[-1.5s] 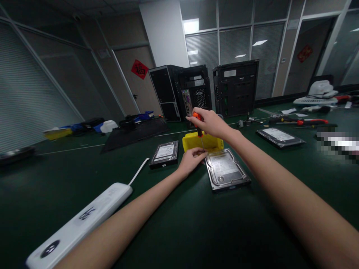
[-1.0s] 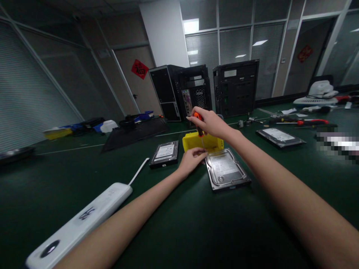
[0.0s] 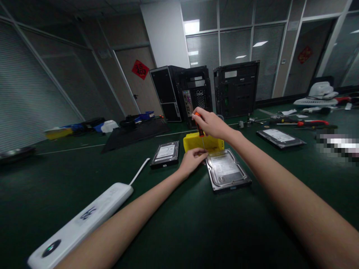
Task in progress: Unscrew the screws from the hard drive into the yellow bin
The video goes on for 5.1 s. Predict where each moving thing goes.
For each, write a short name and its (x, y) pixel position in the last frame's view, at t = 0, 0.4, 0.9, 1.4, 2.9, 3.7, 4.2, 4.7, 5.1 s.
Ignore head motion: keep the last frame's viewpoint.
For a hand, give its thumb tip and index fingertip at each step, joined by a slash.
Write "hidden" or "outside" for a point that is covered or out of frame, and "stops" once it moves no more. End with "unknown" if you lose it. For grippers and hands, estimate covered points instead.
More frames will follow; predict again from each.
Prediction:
orange and black screwdriver: (201, 132) (201, 132) (202, 130) (225, 112) (220, 119) (208, 127) stops
left hand: (209, 154)/(209, 153) (209, 154)/(209, 153) (208, 154)/(209, 153) (199, 158)/(202, 155) (202, 157)/(206, 157) (206, 155)/(205, 154) (206, 153)/(204, 147) stops
right hand: (193, 116)/(194, 120) (190, 122)/(195, 122) (193, 117)/(199, 119) (223, 82)/(221, 92) (212, 95)/(215, 104) (199, 112)/(204, 114) (196, 114)/(201, 117) (196, 117)/(200, 118) (199, 114)/(203, 116)

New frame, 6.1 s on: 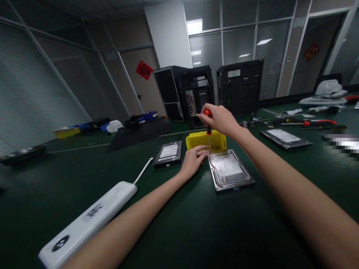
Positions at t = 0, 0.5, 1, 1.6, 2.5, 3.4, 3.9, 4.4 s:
right hand: (200, 116)/(204, 116) (199, 116)/(203, 116) (198, 117)/(202, 118) (197, 117)/(201, 118) (197, 117)/(201, 116) (198, 119)/(197, 115) stops

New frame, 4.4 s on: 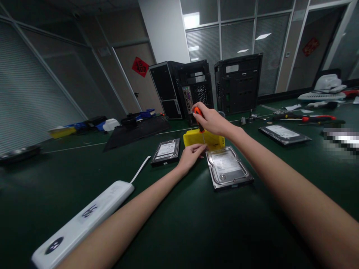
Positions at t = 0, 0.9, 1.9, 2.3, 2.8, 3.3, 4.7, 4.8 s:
orange and black screwdriver: (202, 128) (202, 128) (202, 128) (202, 127) (202, 128) (204, 128) (207, 119) (206, 119)
left hand: (207, 147)/(209, 147) (208, 149)/(208, 148) (208, 149)/(209, 147) (205, 148)/(208, 147) (206, 148)/(209, 147) (206, 149)/(208, 147) (201, 148)/(203, 148) (198, 149)/(200, 150)
right hand: (195, 115)/(193, 113) (193, 119)/(195, 114) (196, 111)/(192, 112) (193, 114)/(196, 114) (195, 111)/(192, 112) (195, 111)/(194, 114) (199, 97)/(199, 100) (198, 99)/(198, 101)

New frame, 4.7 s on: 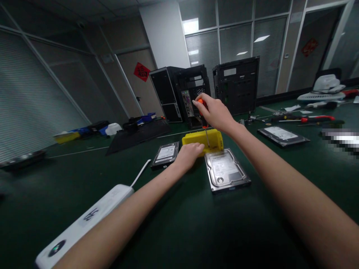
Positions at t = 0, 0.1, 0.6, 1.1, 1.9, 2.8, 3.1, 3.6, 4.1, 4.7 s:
orange and black screwdriver: (204, 123) (204, 123) (204, 126) (204, 127) (204, 128) (203, 130) stops
right hand: (195, 103)/(196, 105) (195, 104)/(196, 106) (192, 108)/(194, 110) (193, 109)/(194, 111) (192, 112)/(196, 113) (191, 116)/(195, 115) stops

